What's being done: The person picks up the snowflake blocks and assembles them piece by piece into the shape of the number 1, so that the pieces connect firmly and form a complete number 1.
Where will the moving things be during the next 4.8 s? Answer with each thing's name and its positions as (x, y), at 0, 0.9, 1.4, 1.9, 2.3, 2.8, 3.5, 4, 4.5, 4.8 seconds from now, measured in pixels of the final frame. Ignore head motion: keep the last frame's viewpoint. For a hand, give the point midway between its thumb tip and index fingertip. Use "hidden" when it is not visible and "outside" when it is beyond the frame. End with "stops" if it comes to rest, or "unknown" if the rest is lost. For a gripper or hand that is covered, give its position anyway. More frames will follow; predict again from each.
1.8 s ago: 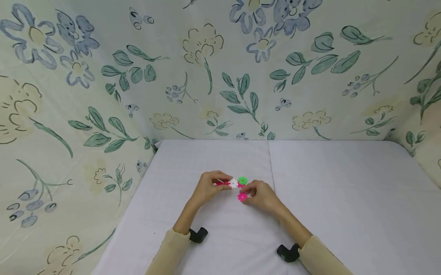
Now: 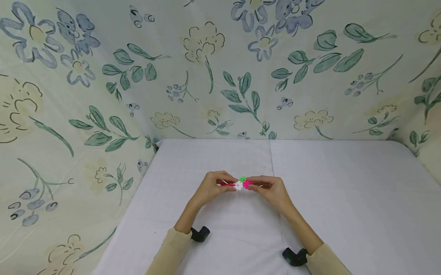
multicolored snowflake block chain: (231, 185) (231, 186) (231, 186) (230, 185) (228, 186) (227, 185) (218, 183) stops
pink snowflake block: (247, 184) (245, 186) (244, 186) (243, 186) (242, 186) (241, 187) (232, 183) stops

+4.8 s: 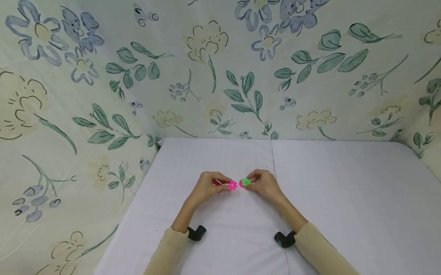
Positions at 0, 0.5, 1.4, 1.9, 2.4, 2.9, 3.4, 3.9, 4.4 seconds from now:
multicolored snowflake block chain: (219, 183) (220, 184) (224, 186) (224, 186) (225, 187) (224, 188) (224, 188) (229, 185) (227, 184)
left hand: (235, 186) (236, 186) (240, 187) (240, 186) (241, 189) (241, 189) (241, 189) (241, 187) (245, 186)

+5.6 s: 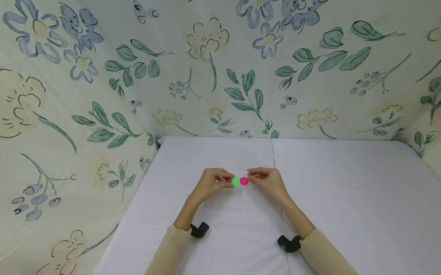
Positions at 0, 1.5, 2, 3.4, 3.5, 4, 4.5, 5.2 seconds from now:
multicolored snowflake block chain: (222, 180) (223, 179) (224, 180) (225, 180) (226, 181) (229, 181) (226, 205) (241, 204)
pink snowflake block: (228, 181) (229, 181) (231, 181) (232, 182) (233, 183) (237, 182) (244, 184) (247, 178)
green snowflake block: (236, 181) (237, 182) (239, 182) (239, 184) (239, 185) (244, 182) (249, 178) (249, 171)
pink snowflake block: (244, 181) (246, 182) (246, 182) (246, 183) (246, 184) (249, 180) (255, 174) (252, 164)
left hand: (238, 182) (239, 183) (241, 184) (242, 185) (242, 186) (245, 184) (249, 181) (251, 175)
right hand: (252, 175) (250, 182) (250, 182) (251, 184) (251, 185) (254, 181) (258, 173) (254, 177)

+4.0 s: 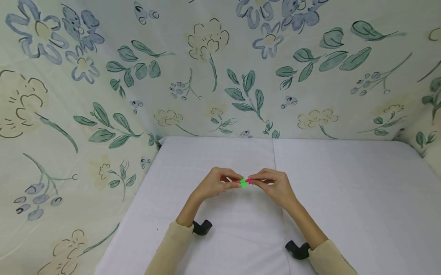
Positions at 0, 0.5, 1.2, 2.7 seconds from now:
multicolored snowflake block chain: (229, 181) (226, 205) (241, 204) (242, 200)
pink snowflake block: (237, 182) (244, 184) (247, 178) (246, 176)
green snowflake block: (244, 183) (249, 178) (249, 172) (247, 171)
pink snowflake block: (249, 180) (255, 174) (252, 164) (248, 164)
left hand: (245, 184) (249, 182) (251, 175) (247, 176)

